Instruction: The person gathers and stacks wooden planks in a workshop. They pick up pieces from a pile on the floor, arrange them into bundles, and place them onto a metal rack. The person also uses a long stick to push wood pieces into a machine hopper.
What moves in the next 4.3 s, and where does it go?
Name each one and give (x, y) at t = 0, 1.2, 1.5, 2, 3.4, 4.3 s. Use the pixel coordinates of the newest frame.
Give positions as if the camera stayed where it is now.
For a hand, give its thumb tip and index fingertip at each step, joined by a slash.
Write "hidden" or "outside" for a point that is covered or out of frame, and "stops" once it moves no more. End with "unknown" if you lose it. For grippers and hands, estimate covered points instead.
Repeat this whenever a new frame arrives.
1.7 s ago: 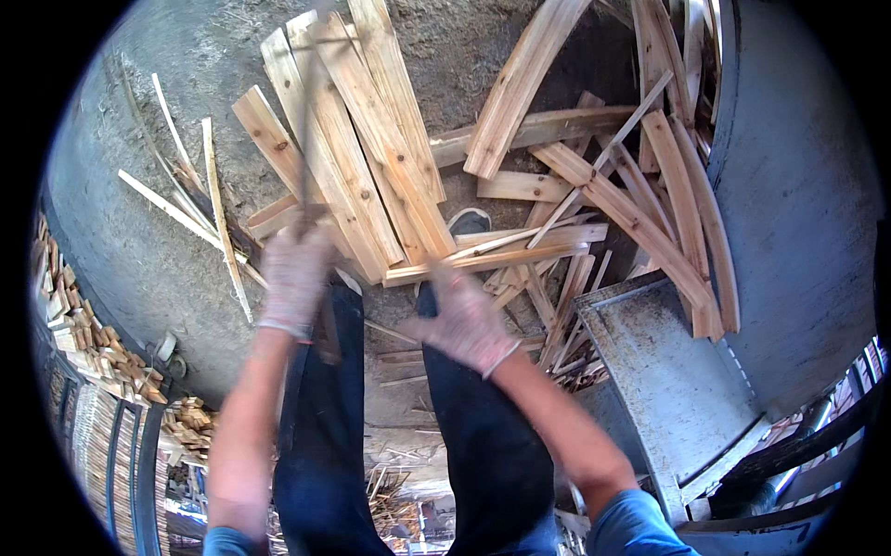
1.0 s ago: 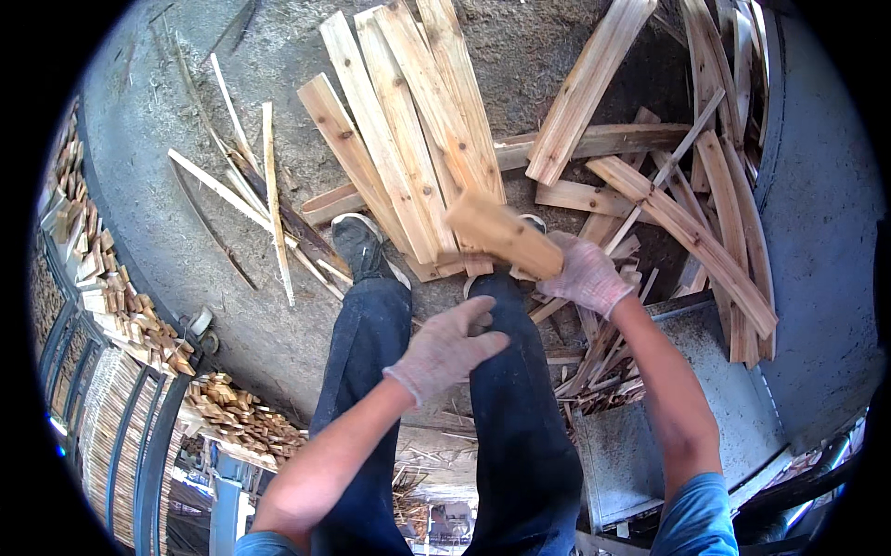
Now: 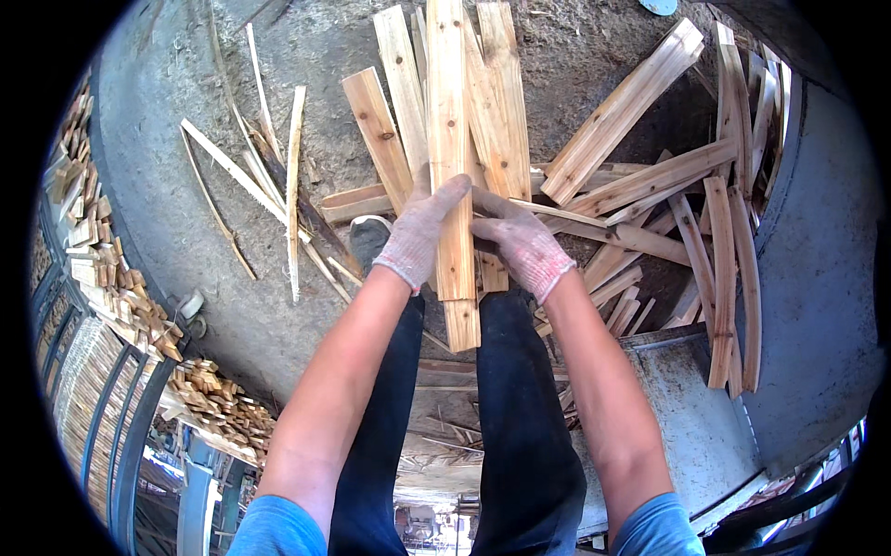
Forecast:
small stack of knotty planks: (450, 167) (432, 184) (453, 176) (432, 154) (406, 134) (406, 134)
long dark bark stick: hidden (468, 182) (485, 170) (549, 159) hidden (401, 145)
long pale plank: (621, 111) (621, 111) (621, 111) (621, 111) (413, 183) (431, 184)
thin pale wood strip: (557, 213) (557, 213) (557, 213) (557, 213) (554, 216) (279, 190)
left hand: (464, 179)/(447, 166) (416, 209)/(441, 199) (445, 207)/(462, 200) (424, 197)/(413, 175) (408, 208)/(375, 154) (319, 189)/(319, 184)
right hand: (475, 225)/(467, 198) (512, 228)/(514, 216) (494, 243)/(507, 245) (540, 287)/(536, 286) (589, 220)/(571, 232) (582, 213)/(609, 215)

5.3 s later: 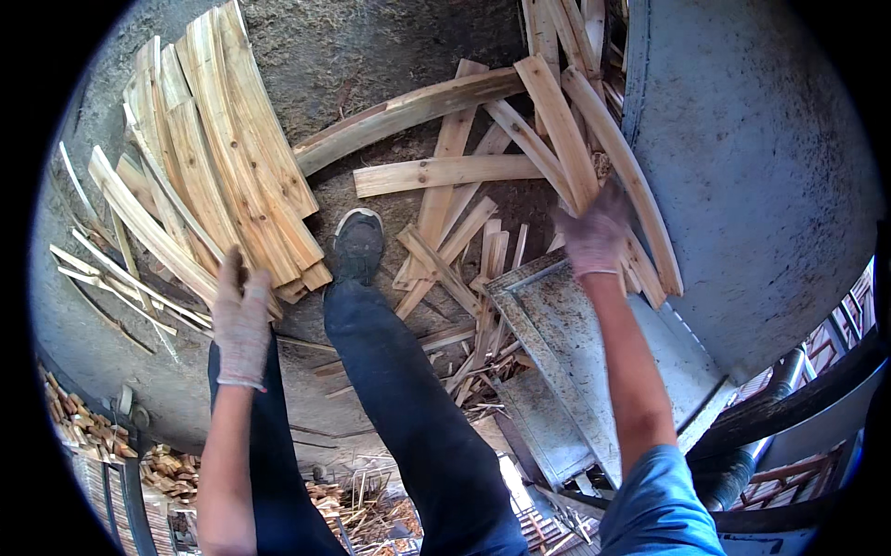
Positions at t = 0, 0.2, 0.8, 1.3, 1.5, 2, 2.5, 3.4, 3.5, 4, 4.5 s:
bunch of narrow planks: (568, 146) (571, 163) (497, 232) (236, 221) (197, 209) (204, 186) (204, 186) hidden hidden hidden hidden
flat knotty plank: (445, 172) (445, 172) (445, 172) (445, 172) (445, 172) (446, 174) (480, 205) (197, 195) (193, 184) (205, 177) (217, 175)
pair of reddish planks: (452, 146) (452, 146) (452, 146) (452, 146) (452, 146) (442, 153) (467, 172) (241, 176) (222, 163) (237, 149) (241, 156)
left hand: (260, 271)/(234, 250) (335, 301)/(316, 267) (500, 280)/(476, 259) (285, 354)/(269, 315) (246, 307)/(221, 275) (394, 214)/(403, 165) (404, 240)/(400, 230) (248, 307)/(238, 280) (254, 318)/(237, 297) (185, 197)/(180, 189) (173, 122)/(166, 132)
right hand: (563, 210)/(613, 176) (586, 233)/(613, 209) (465, 269)/(496, 272) (238, 264)/(277, 233) (350, 199)/(382, 200) (452, 185)/(468, 189) (424, 228)/(435, 222) (251, 240)/(288, 196) (277, 241)/(312, 202) (252, 217)/(311, 165) (239, 223)/(293, 160)

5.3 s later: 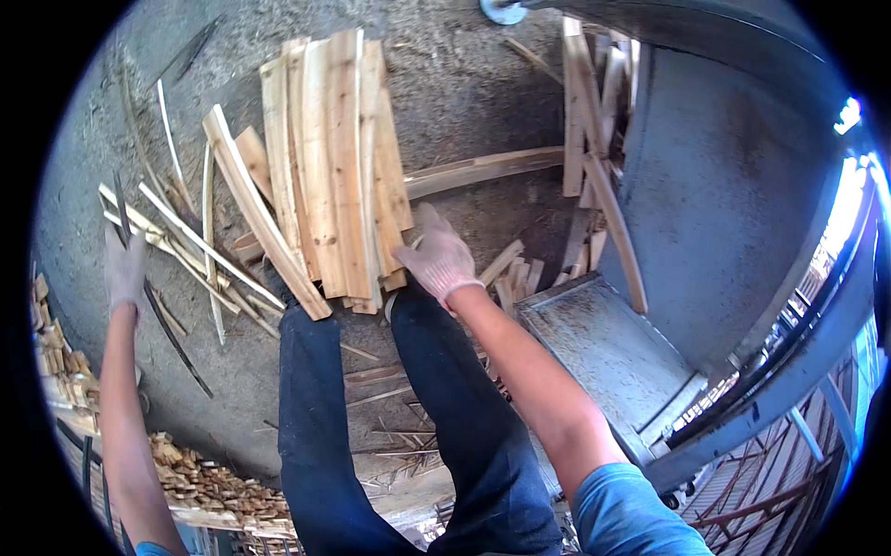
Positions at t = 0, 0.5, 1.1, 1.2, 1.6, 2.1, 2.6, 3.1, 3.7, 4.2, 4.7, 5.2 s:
large bundle of wooden planks: (334, 167) (334, 167) (334, 167) (334, 167) (334, 167) (334, 167) (334, 167) (353, 164) (356, 165) (359, 171) (337, 187) (353, 199)
long dark bark stick: (146, 285) (165, 254) stops
long pale plank: (262, 215) (262, 215) (262, 215) (262, 215) (262, 215) (262, 215) (262, 215) (262, 215) (298, 193) (308, 197) hidden hidden
smooth orange-tan plank: (618, 229) (605, 198) (483, 194) (420, 179) (426, 134) (426, 134) (426, 134) (426, 134) (419, 135) hidden hidden hidden
bunch of several planks: (582, 90) (582, 90) (582, 90) (582, 90) (592, 138) (550, 144) (539, 162) (378, 150) hidden hidden hidden hidden
left hand: (136, 228)/(118, 215) (228, 321)/(212, 304) (420, 238)/(394, 215) (401, 240)/(378, 214) (460, 240)/(440, 215) (465, 213)/(443, 195) (505, 188)/(501, 180) (338, 260)/(306, 244) (304, 177)/(281, 177) (290, 179)/(293, 180) (296, 193)/(300, 192) (313, 208)/(319, 198)
right hand: (401, 251)/(430, 209) (606, 247)/(628, 233) (492, 213)/(490, 208) (493, 191)/(506, 178) (573, 172)/(594, 167) (521, 162)/(539, 172) (523, 180)/(523, 183) (415, 203)/(444, 178) (421, 118)/(428, 134) (428, 112)/(411, 135) (378, 142)/(376, 147) (419, 146)/(391, 163)

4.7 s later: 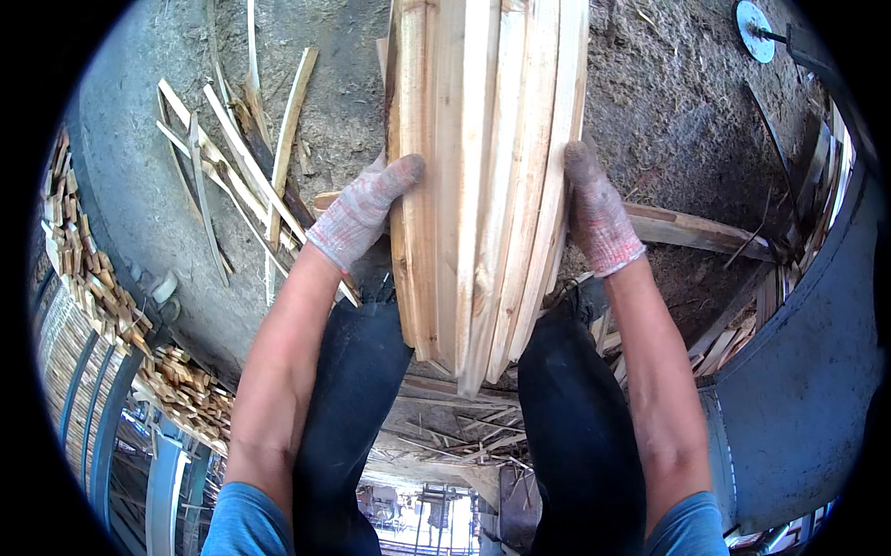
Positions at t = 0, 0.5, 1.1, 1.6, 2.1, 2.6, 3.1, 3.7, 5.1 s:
large bundle of wooden planks: (484, 174) (502, 214) outside hidden hidden hidden hidden hidden hidden
left hand: (420, 166)/(426, 158) (444, 210)/(453, 183) outside/(338, 512) unknown
right hand: (581, 139)/(553, 137) (641, 177)/(570, 169) (736, 505)/(633, 393) unknown

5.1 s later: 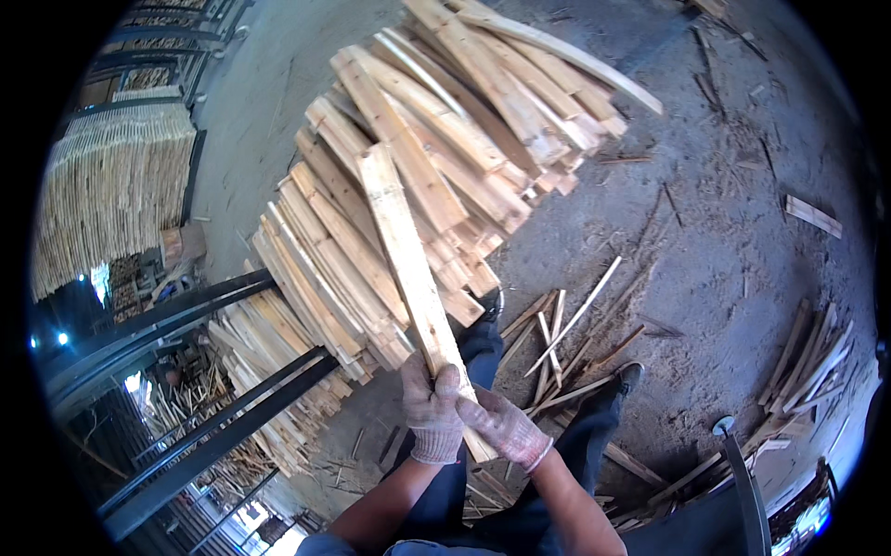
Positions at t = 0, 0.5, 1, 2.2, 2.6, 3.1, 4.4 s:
single pale plank: (418, 285) (637, 391) (595, 489) hidden hidden hidden hidden
left hand: (451, 370)/(435, 351) (505, 432)/(501, 412) (521, 433)/(527, 409) (737, 468)/(738, 451) (733, 405)/(731, 379) (757, 328)/(760, 310) (626, 526)/(636, 509)
right hand: (458, 407)/(455, 387) (616, 443)/(599, 437) (559, 508)/(550, 504) outside (556, 524)/(548, 515) outside/(634, 544) (440, 488)/(440, 480)

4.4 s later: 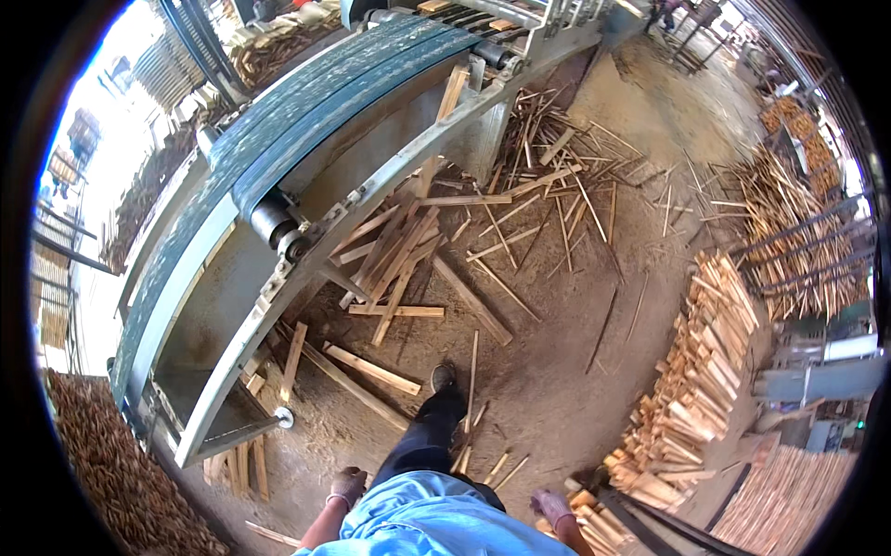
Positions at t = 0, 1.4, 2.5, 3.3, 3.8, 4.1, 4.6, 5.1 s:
thin brown stick: hidden hidden (507, 265) (479, 298) (479, 298) (479, 298) hidden hidden
loose bundle of wooden planks: (397, 250) (397, 250) (397, 250) (406, 263) (417, 262) (424, 274) (454, 318) (465, 326)
left hand: (366, 477)/(362, 473) (518, 409)/(513, 411) (520, 310)/(521, 315) (427, 304)/(424, 322) (415, 281)/(416, 293) (415, 284)/(418, 288) (467, 309)/(471, 318) (476, 324)/(476, 338)
right hand: (535, 488)/(534, 493) (559, 248)/(555, 241) (502, 254)/(504, 248) (377, 234)/(377, 217) (379, 248)/(383, 242) (397, 266)/(403, 263) (455, 301)/(455, 296) (425, 300)/(419, 291)

